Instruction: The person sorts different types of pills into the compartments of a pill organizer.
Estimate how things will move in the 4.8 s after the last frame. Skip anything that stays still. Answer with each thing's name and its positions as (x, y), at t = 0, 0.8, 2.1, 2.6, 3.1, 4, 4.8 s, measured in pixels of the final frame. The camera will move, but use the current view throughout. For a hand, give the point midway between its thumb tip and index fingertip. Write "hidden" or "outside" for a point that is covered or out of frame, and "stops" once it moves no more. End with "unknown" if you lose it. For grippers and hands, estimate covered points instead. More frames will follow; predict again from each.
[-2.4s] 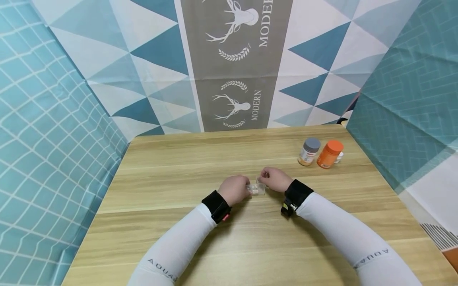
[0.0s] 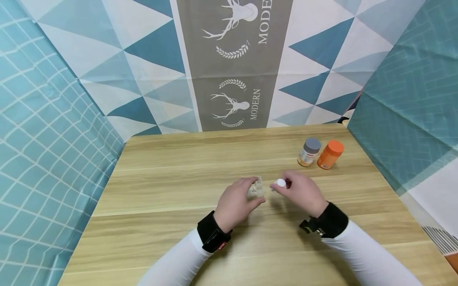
small white pill bottle: (279, 185) (250, 185) (251, 187) (250, 186) (250, 185) (249, 183) (266, 185)
small white bottle cap: (281, 183) (251, 182) (253, 183) (275, 173) (276, 177) stops
left hand: (257, 191) (248, 189) (250, 192) (251, 189) (250, 188) (247, 186) (251, 194)
right hand: (275, 188) (245, 189) (246, 186) (271, 176) (274, 183) (245, 185) (260, 187)

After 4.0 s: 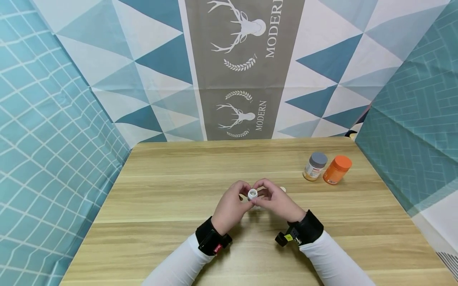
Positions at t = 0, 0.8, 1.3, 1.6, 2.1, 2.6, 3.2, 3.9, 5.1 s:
small white pill bottle: (253, 195) (271, 197) (270, 201) (269, 201) (265, 201) (265, 201) (269, 201) (269, 203) (258, 200)
left hand: (251, 198) (255, 206) (250, 209) (251, 210) (250, 209) (249, 209) (252, 209) (262, 208) (260, 204)
right hand: (249, 197) (264, 199) (263, 204) (261, 203) (258, 203) (258, 203) (262, 203) (264, 204) (276, 195)

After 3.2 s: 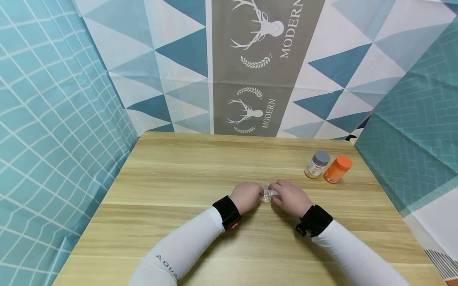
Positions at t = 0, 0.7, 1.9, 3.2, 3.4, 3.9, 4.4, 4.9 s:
small white bottle cap: (288, 184) (288, 184) (285, 187) (272, 185) (272, 187) (273, 189) stops
left hand: (257, 201) (268, 199) (268, 195) stops
right hand: (267, 195) (270, 196) (281, 189) (268, 189) (267, 190) (266, 192) (269, 189) (269, 194)

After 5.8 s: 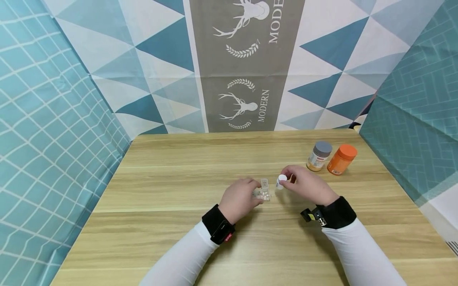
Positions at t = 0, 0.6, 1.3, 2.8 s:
small white pill bottle: (281, 183) (290, 183) hidden (291, 181)
small white bottle cap: (282, 178) (292, 179) stops
right hand: (278, 182) (288, 181) (264, 183) unknown

